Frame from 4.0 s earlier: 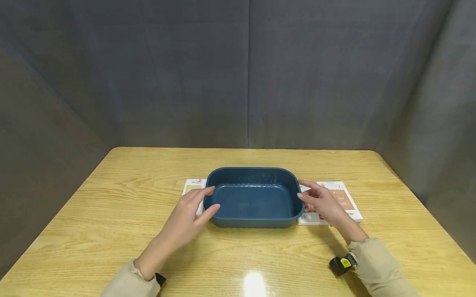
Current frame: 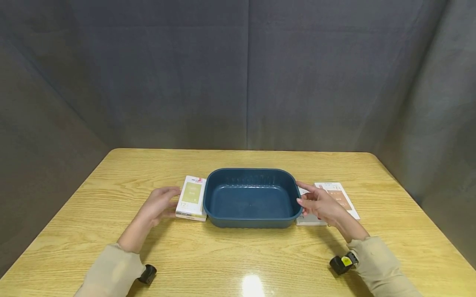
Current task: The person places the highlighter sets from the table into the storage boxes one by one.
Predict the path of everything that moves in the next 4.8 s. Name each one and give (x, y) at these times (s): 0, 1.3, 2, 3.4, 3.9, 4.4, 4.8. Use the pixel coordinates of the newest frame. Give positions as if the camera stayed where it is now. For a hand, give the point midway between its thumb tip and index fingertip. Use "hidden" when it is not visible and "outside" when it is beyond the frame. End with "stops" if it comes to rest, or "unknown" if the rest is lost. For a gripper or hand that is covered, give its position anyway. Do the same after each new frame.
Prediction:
white highlighter box with yellow-green label: (193, 196) (195, 195) (193, 193) (186, 173) (195, 173) (205, 177) (212, 183)
left hand: (183, 187) (188, 194) (185, 192) (177, 178) (186, 178) (196, 181) (202, 183)

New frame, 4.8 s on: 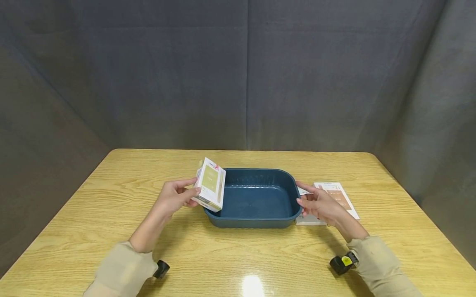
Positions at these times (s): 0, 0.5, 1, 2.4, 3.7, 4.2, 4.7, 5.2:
white highlighter box with yellow-green label: (211, 183) (217, 188) (221, 192) (230, 199) stops
left hand: (202, 183) (211, 186) (216, 189) (218, 204) (214, 192) stops

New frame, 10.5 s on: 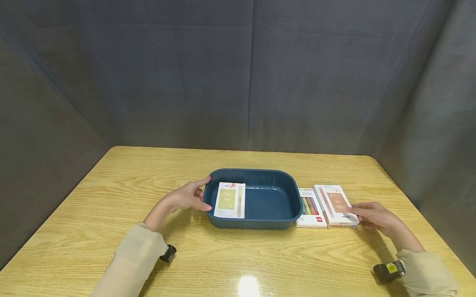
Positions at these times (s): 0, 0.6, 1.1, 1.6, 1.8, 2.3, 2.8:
white highlighter box with orange-pink label: (336, 205) (337, 204) (336, 202) (336, 200) (335, 199) (335, 198) (337, 191)
right hand: (343, 205) (343, 205) (346, 204) (349, 203) (348, 203) (349, 201) (349, 198)

